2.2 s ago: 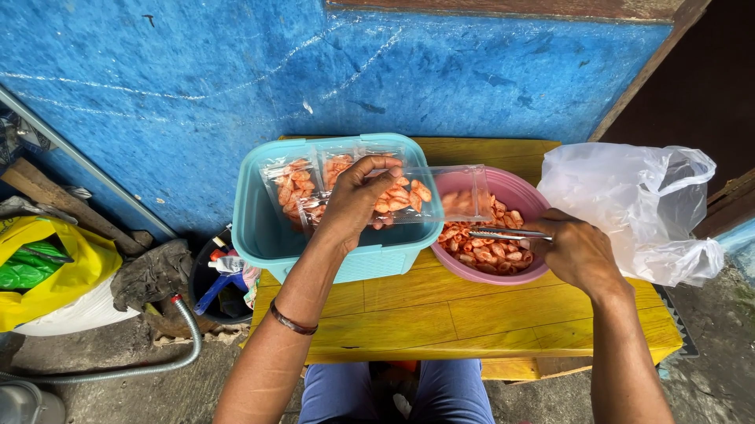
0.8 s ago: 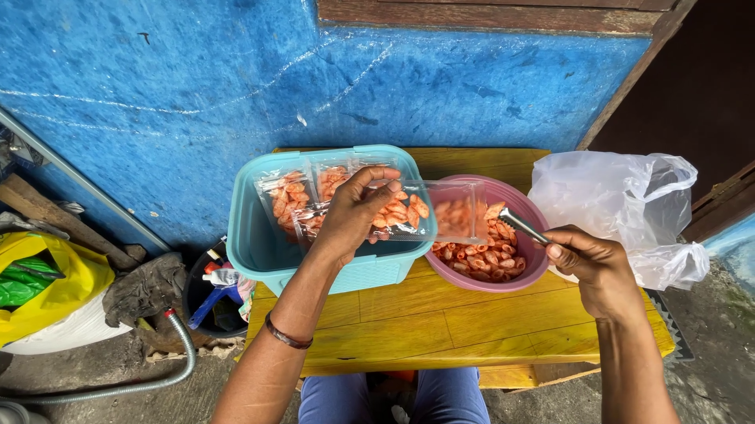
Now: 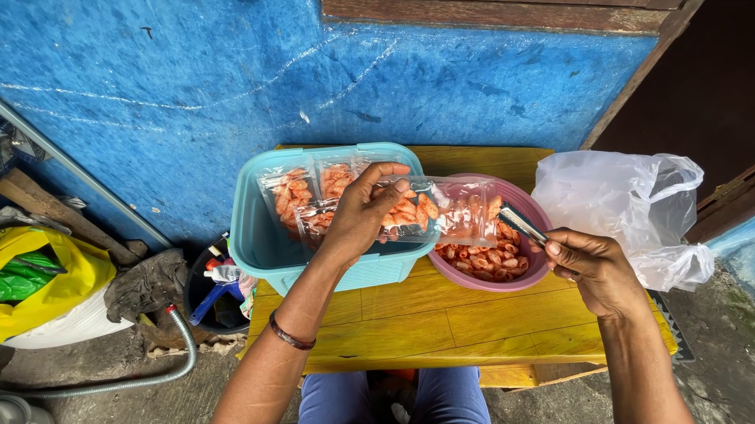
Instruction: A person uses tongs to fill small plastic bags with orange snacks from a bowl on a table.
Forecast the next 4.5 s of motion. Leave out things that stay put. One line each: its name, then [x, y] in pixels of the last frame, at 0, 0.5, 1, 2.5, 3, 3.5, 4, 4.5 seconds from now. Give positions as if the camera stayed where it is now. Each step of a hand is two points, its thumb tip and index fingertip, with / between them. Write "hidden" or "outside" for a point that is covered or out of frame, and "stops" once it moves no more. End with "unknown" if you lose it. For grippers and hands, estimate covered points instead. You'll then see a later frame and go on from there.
metal tongs: [528, 230] [535, 225] [510, 230] [529, 229] [521, 237] [541, 236] [530, 236] [536, 228]
left hand: [404, 185]/[410, 172] [403, 188]/[409, 178] [410, 193]/[415, 190] [399, 183]/[401, 182] [394, 182]/[398, 177] [400, 187]/[403, 185] stops
right hand: [549, 252]/[543, 239] [550, 242]/[548, 222] [531, 233]/[533, 224] [542, 242]/[545, 224] [521, 245]/[522, 232] [555, 255]/[557, 232] [544, 252]/[542, 231] [554, 248]/[552, 220]

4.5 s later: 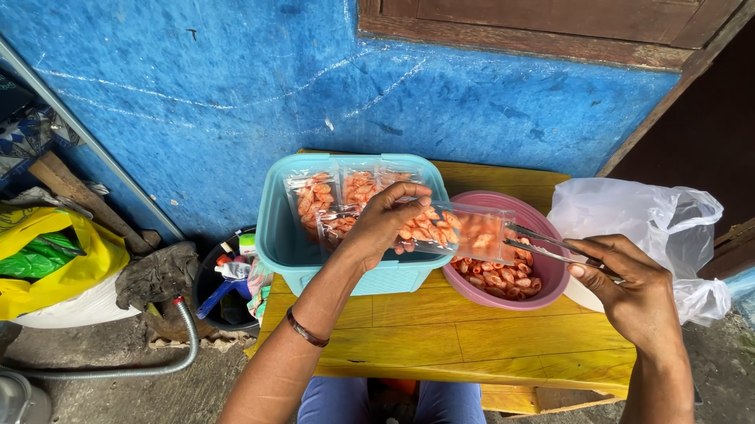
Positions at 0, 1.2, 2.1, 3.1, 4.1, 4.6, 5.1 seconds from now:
metal tongs: [554, 249] [526, 253] [541, 242] [559, 237] [566, 250] [519, 242] [514, 243]
right hand: [572, 269]/[571, 242] [544, 263]/[543, 248] [545, 255]/[546, 235] [572, 256]/[582, 238] [584, 261]/[591, 246] [545, 254]/[546, 241] [539, 255]/[545, 237]

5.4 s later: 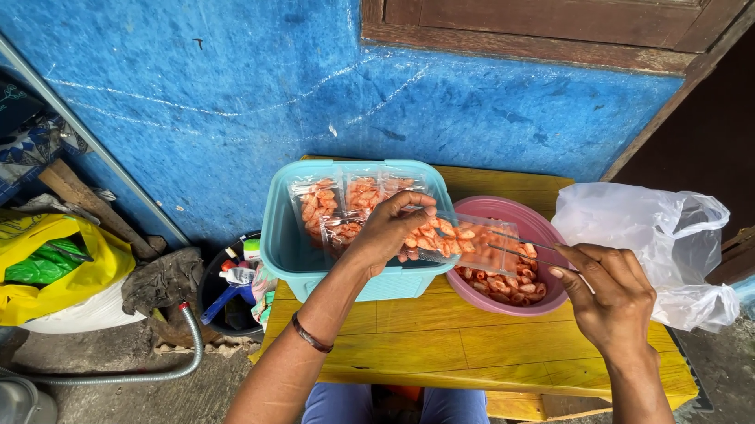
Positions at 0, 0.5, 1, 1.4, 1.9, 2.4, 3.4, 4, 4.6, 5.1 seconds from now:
metal tongs: [531, 252] [524, 250] [567, 249] [544, 261] [542, 268] [542, 268] [568, 259] [523, 271] [572, 260] [542, 268]
right hand: [554, 267]/[559, 247] [545, 263]/[545, 247] [584, 270]/[592, 245] [557, 275]/[558, 258] [550, 282]/[548, 267] [549, 276]/[546, 261] [583, 275]/[597, 256] [533, 282]/[532, 272] [585, 285]/[598, 269] [548, 288]/[559, 272]

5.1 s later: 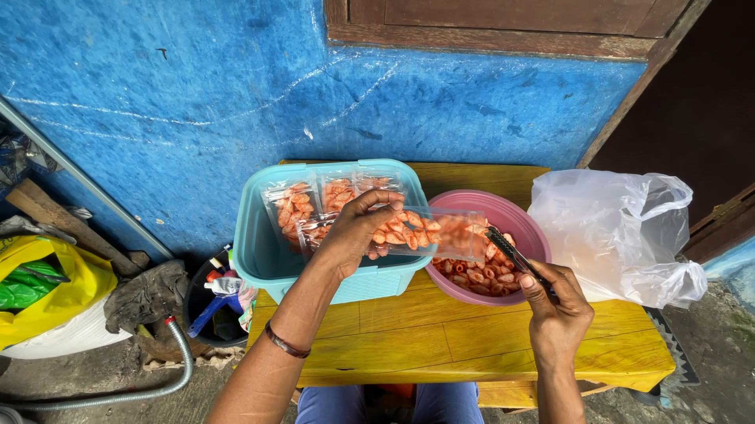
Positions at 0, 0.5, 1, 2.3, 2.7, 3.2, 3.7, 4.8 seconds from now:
metal tongs: [517, 258] [521, 252] [511, 261] [509, 250] [521, 251] [540, 253] [532, 246] [513, 250]
left hand: [399, 206]/[404, 204] [399, 206]/[403, 203] [412, 215]/[414, 211] [411, 216]/[414, 211] [407, 211]/[409, 208] [400, 209]/[405, 204] [402, 206]/[405, 202] [395, 201]/[398, 195]
right hand: [523, 277]/[533, 260] [528, 276]/[536, 257] [526, 273]/[531, 257] [530, 268]/[533, 244] [537, 270]/[540, 243] [553, 272]/[554, 249] [549, 263]/[548, 241] [515, 258]/[513, 248]

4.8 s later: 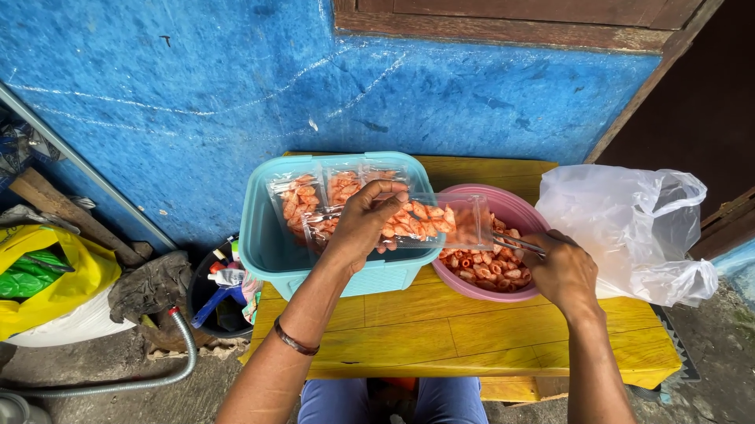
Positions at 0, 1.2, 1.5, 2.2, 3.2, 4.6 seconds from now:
metal tongs: [521, 245] [525, 235] [514, 239] [521, 244] [525, 242] [511, 225]
left hand: [405, 194]/[408, 188] [402, 192]/[408, 191] [402, 193]/[410, 191] [404, 196]/[413, 195] [415, 204]/[419, 203] [404, 194]/[410, 190]
right hand: [524, 254]/[522, 243] [539, 263]/[541, 246] [531, 268]/[529, 251] [536, 266]/[537, 245] [540, 254]/[535, 235] [504, 234]/[503, 220]

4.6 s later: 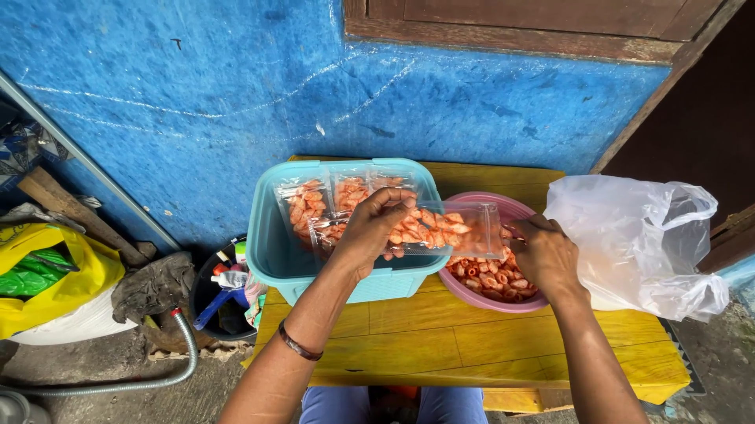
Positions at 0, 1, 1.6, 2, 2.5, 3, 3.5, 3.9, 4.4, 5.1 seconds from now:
metal tongs: [517, 233] [514, 241] [521, 251] [521, 263] [543, 258] [543, 253] [549, 259] [555, 250] [536, 250] [548, 243]
right hand: [510, 242]/[509, 228] [507, 248]/[503, 237] [531, 263]/[524, 247] [532, 272]/[523, 258] [558, 276]/[558, 257] [565, 273]/[559, 257] [565, 275]/[560, 257] [579, 268]/[572, 251] [553, 263]/[545, 245] [569, 258]/[563, 237]

